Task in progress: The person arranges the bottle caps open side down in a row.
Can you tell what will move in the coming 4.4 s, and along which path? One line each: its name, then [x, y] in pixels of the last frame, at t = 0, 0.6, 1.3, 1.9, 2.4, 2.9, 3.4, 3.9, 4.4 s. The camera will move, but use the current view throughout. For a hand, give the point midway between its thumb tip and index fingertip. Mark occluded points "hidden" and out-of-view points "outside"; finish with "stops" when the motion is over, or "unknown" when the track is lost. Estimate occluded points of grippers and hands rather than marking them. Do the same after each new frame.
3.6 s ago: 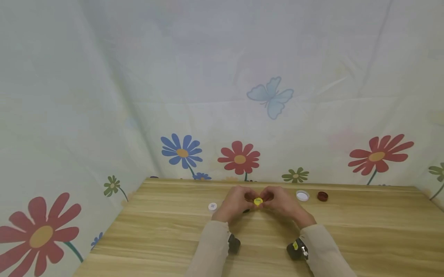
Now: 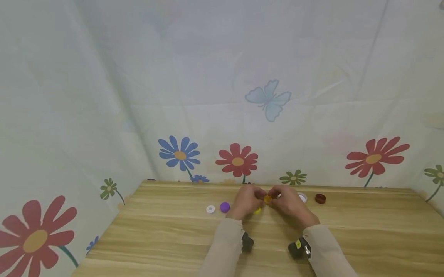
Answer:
left hand: [260, 197] [258, 193] [258, 191] [257, 192] [258, 192] [259, 194] [259, 199] [260, 203] [260, 207]

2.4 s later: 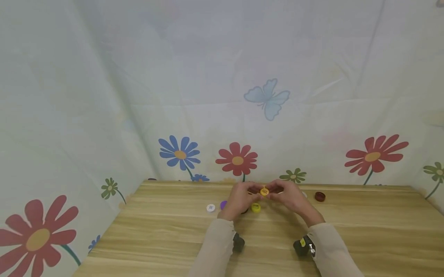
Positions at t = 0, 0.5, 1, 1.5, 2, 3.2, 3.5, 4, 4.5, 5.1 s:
orange bottle cap: [264, 192] [265, 192] [266, 198] [266, 203] [267, 206] stops
left hand: [258, 191] [259, 192] [259, 197] [260, 202] [260, 205] [262, 205] [264, 200] [268, 193] [271, 192] [271, 197]
right hand: [262, 191] [262, 193] [262, 198] [263, 202] [264, 205] [266, 202] [270, 196] [277, 193] [276, 194] [275, 197]

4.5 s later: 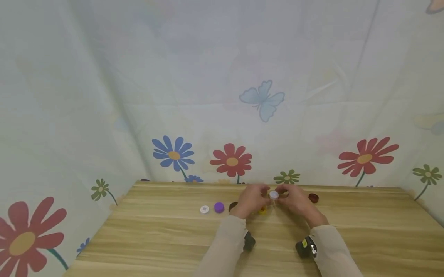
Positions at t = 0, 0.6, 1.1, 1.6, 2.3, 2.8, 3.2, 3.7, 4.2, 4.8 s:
small white printed bottle cap: [273, 195] [273, 198] [273, 192] [275, 189] [276, 189] [276, 190] [276, 193] [275, 200] [274, 204] [274, 207]
left hand: [265, 194] [265, 198] [265, 192] [267, 189] [270, 188] [269, 190] [269, 192] [269, 199] [267, 204] [268, 206]
right hand: [271, 195] [269, 198] [270, 192] [271, 189] [273, 188] [272, 190] [272, 193] [271, 200] [270, 205] [270, 207]

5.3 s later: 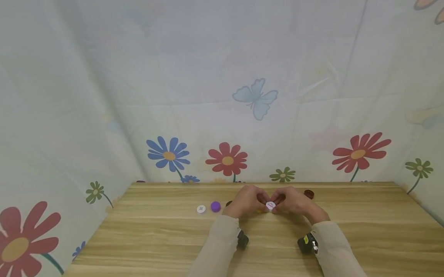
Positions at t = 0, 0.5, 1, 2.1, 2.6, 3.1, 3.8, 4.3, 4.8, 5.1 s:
left hand: [264, 204] [264, 205] [264, 205] [267, 201] [271, 194] [275, 193] [273, 192] [272, 189] stops
right hand: [267, 206] [267, 206] [267, 206] [282, 191] [285, 191] [285, 193] [281, 193] [278, 188] stops

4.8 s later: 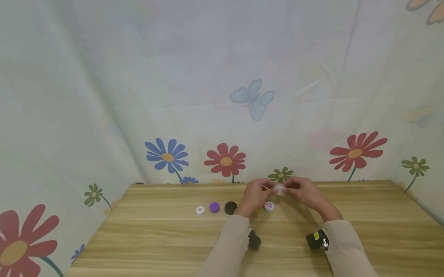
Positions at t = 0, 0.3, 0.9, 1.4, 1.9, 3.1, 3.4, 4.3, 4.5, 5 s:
large white bottle cap: [280, 189] [280, 189] [279, 190] [279, 190] [281, 196] [283, 204] [283, 205] [286, 207] stops
left hand: [271, 186] [270, 186] [271, 189] [271, 190] [274, 196] [275, 204] [275, 203] [282, 196] [285, 195] [294, 193]
right hand: [277, 188] [278, 186] [276, 190] [275, 191] [278, 196] [280, 205] [280, 205] [290, 192] [294, 190] [304, 188]

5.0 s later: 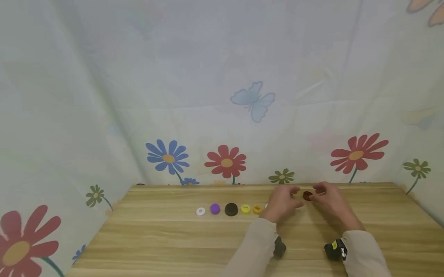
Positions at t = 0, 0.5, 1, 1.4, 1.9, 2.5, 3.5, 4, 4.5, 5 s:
dark red bottle cap: [307, 195] [306, 196] [305, 197] [302, 193] [301, 192] [301, 192] [299, 195] [298, 198] [299, 203] [299, 205]
left hand: [295, 194] [296, 196] [295, 198] [293, 194] [294, 192] [293, 191] [293, 194] [292, 196] [292, 202] [292, 204]
right hand: [305, 190] [302, 195] [301, 195] [299, 191] [297, 191] [297, 191] [295, 194] [294, 198] [295, 203] [294, 205]

